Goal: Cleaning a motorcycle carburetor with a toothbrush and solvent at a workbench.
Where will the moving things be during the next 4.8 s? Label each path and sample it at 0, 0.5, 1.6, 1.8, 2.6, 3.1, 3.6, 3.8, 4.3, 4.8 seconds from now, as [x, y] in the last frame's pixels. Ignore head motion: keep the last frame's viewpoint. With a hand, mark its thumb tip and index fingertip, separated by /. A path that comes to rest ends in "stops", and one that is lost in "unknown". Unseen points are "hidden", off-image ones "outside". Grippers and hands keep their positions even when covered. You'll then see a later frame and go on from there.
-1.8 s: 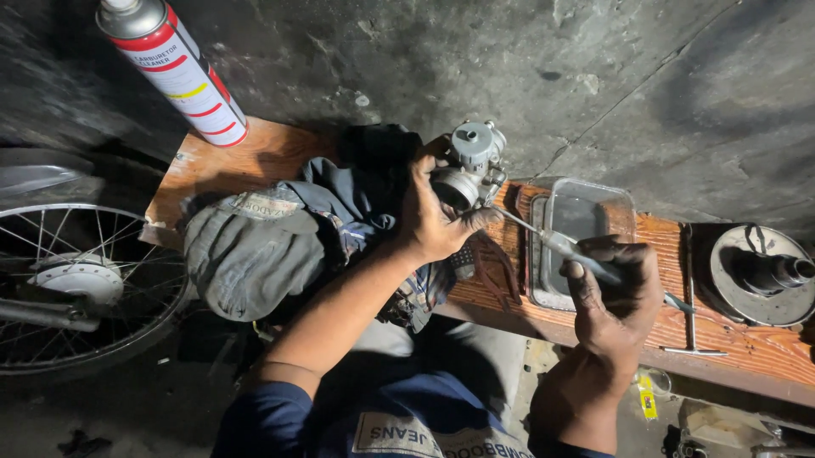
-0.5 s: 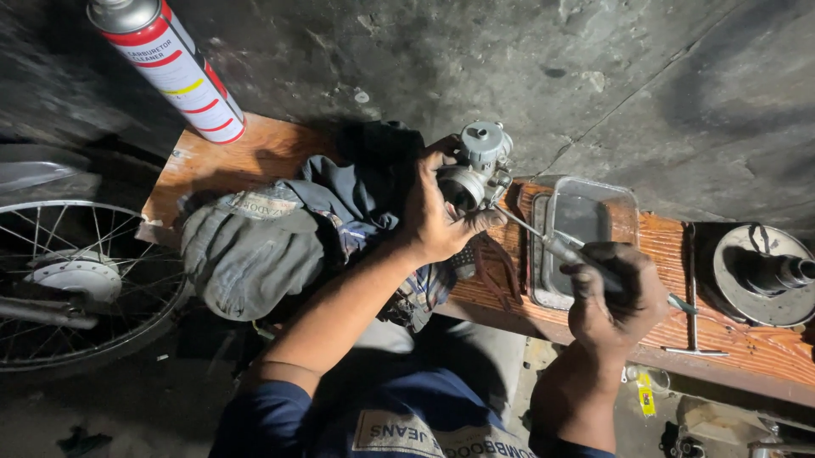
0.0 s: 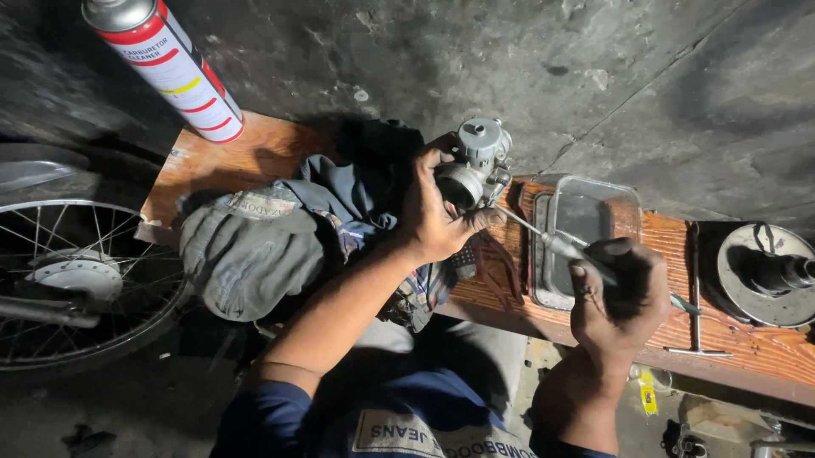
silver metal carburetor: [474, 167] [475, 169] [478, 170] [474, 168] [477, 163] [482, 169] stops
gray-handled screwdriver: [565, 249] [565, 248] [567, 249] [563, 252] [555, 253] [559, 256] [559, 258] stops
left hand: [495, 221]/[444, 156] [496, 223]/[444, 157] [497, 224]/[444, 159] [493, 222]/[444, 155] [483, 222]/[453, 146] [499, 232]/[449, 146] [498, 232]/[458, 154] [501, 232]/[462, 153] [504, 231]/[463, 157] [499, 238]/[425, 164]
right hand: [580, 265]/[612, 250] [575, 270]/[614, 254] [583, 273]/[596, 260] [573, 273]/[598, 260] [567, 266]/[578, 259] [569, 271]/[588, 271] [563, 276]/[583, 269] [563, 277]/[580, 266] [569, 276]/[576, 253] [567, 317]/[569, 280]

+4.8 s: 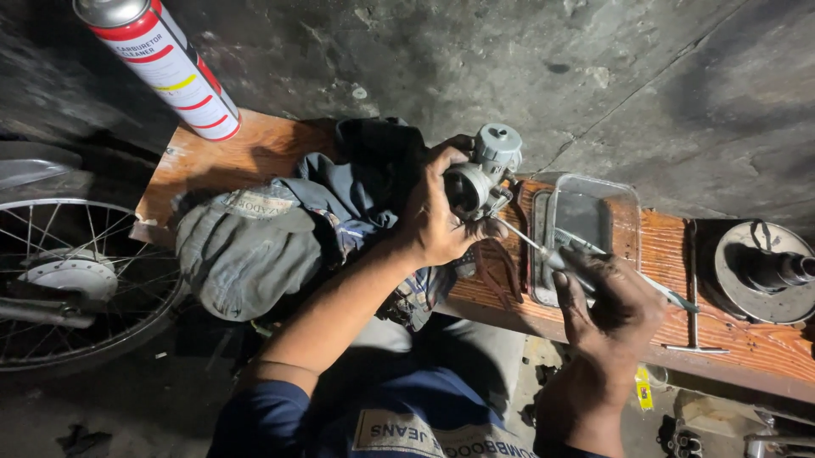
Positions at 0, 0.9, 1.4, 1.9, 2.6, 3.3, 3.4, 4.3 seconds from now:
left hand: [500, 237]/[427, 163] [498, 231]/[433, 160] [502, 238]/[463, 156] [502, 237]/[449, 150] [502, 235]/[432, 162] [501, 237]/[435, 155] [501, 235]/[433, 160] [500, 231]/[428, 157]
right hand: [569, 317]/[570, 279] [556, 267]/[570, 260] [582, 273]/[588, 249] [566, 280]/[619, 245] [586, 281]/[626, 255] [584, 287]/[631, 260] [608, 285]/[633, 263] [591, 286]/[630, 254]

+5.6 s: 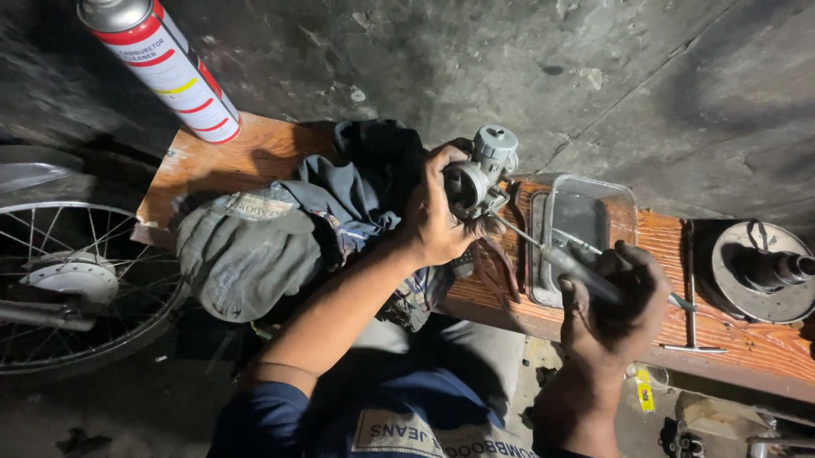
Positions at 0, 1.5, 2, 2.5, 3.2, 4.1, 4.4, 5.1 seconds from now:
gray-handled screwdriver: [563, 262] [564, 262] [563, 262] [562, 261] [559, 259] [567, 262] [574, 260] [574, 250]
left hand: [498, 234]/[458, 157] [497, 235]/[458, 155] [502, 236]/[456, 155] [499, 235]/[459, 157] [496, 232]/[432, 148] [501, 238]/[457, 157] [500, 238]/[442, 151] [504, 232]/[464, 158]
right hand: [574, 286]/[625, 252] [604, 286]/[623, 258] [582, 285]/[630, 263] [581, 291]/[622, 263] [575, 282]/[617, 263] [587, 279]/[611, 269] [577, 279]/[645, 263] [596, 255]/[626, 249]

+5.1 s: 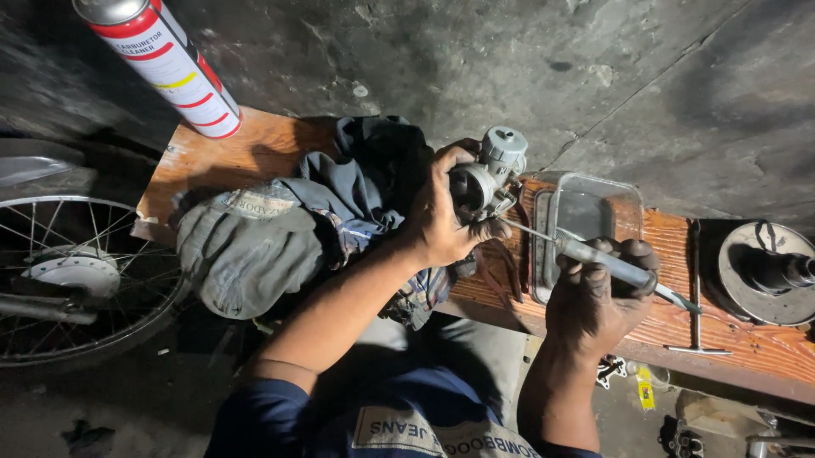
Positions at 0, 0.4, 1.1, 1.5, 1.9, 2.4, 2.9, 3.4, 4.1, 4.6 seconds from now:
silver metal carburetor: [488, 176] [489, 176] [478, 174] [475, 170] [476, 168] [472, 168] [485, 179] stops
gray-handled screwdriver: [579, 251] [581, 251] [596, 250] [583, 232] [505, 213] [500, 234] [492, 262] stops
left hand: [508, 232]/[468, 156] [508, 234]/[467, 160] [513, 237]/[452, 153] [513, 223]/[455, 149] [512, 229]/[453, 150] [509, 218]/[453, 149] [521, 247]/[464, 161] [511, 225]/[476, 165] [507, 220]/[476, 171] [503, 214]/[477, 171]
right hand: [602, 256]/[633, 250] [599, 259]/[633, 256] [627, 273]/[660, 255] [571, 222]/[624, 209] [490, 230]/[514, 192] [488, 230]/[497, 220] [524, 211]/[521, 215] stops

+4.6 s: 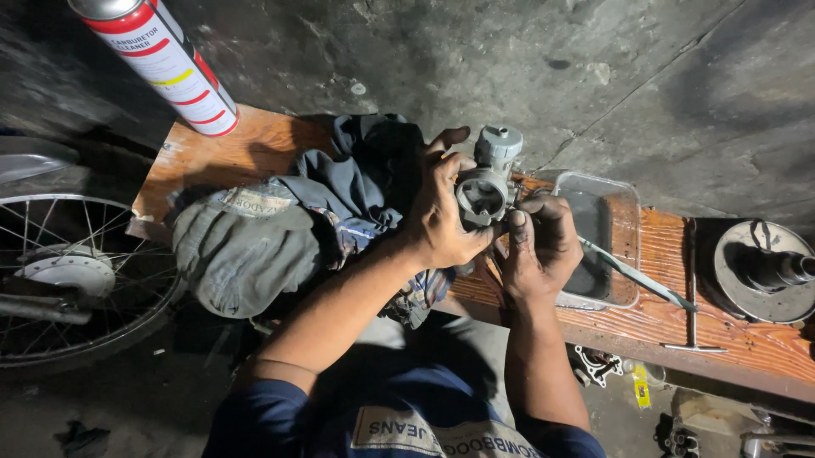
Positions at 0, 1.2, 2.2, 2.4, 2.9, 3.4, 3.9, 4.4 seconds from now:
small brass screw: [511, 209] [517, 207] [517, 225] [510, 225] [500, 215] [506, 212] [510, 209] [514, 207]
left hand: [502, 212]/[476, 169] [501, 220]/[471, 165] [497, 238]/[478, 149] [497, 235]/[480, 151] [497, 222]/[477, 142] [500, 212]/[484, 155] [502, 213]/[491, 158] [501, 219]/[480, 152]
right hand: [520, 209]/[524, 209] [539, 213]/[540, 208] [535, 237]/[540, 233] [526, 239]/[532, 236] [514, 216]/[521, 217] [515, 213]/[520, 215] [516, 210]/[522, 208] [522, 214]/[529, 214]

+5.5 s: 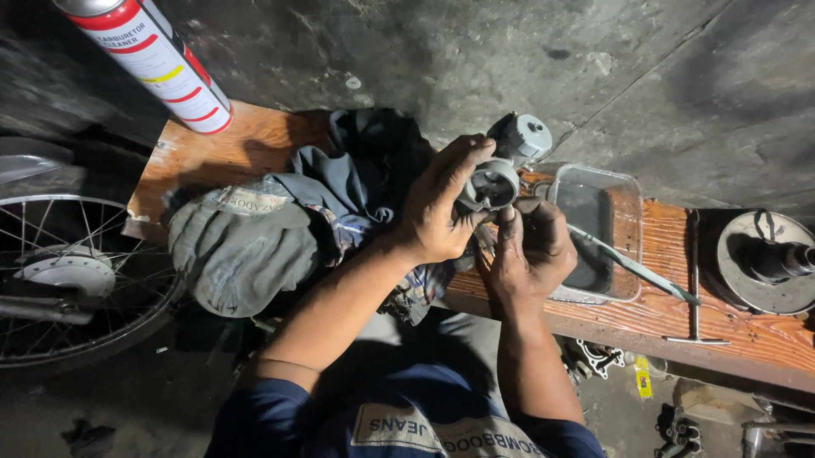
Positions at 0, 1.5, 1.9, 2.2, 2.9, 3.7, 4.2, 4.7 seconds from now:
small brass screw: hidden [516, 201] [517, 200] [518, 199] [543, 195] [531, 212] [539, 217] [554, 230]
left hand: [503, 206]/[494, 148] [506, 213]/[488, 144] [505, 207]/[484, 138] [506, 207]/[483, 138] [503, 205]/[472, 140] [490, 211]/[480, 152] [492, 201]/[497, 153] [515, 198]/[527, 173]
right hand: [511, 205]/[520, 207] [527, 207]/[523, 204] [527, 206]/[522, 204] [529, 205]/[524, 203] [553, 201]/[549, 200] [534, 220]/[530, 218] [547, 226]/[544, 225] [563, 244]/[560, 238]

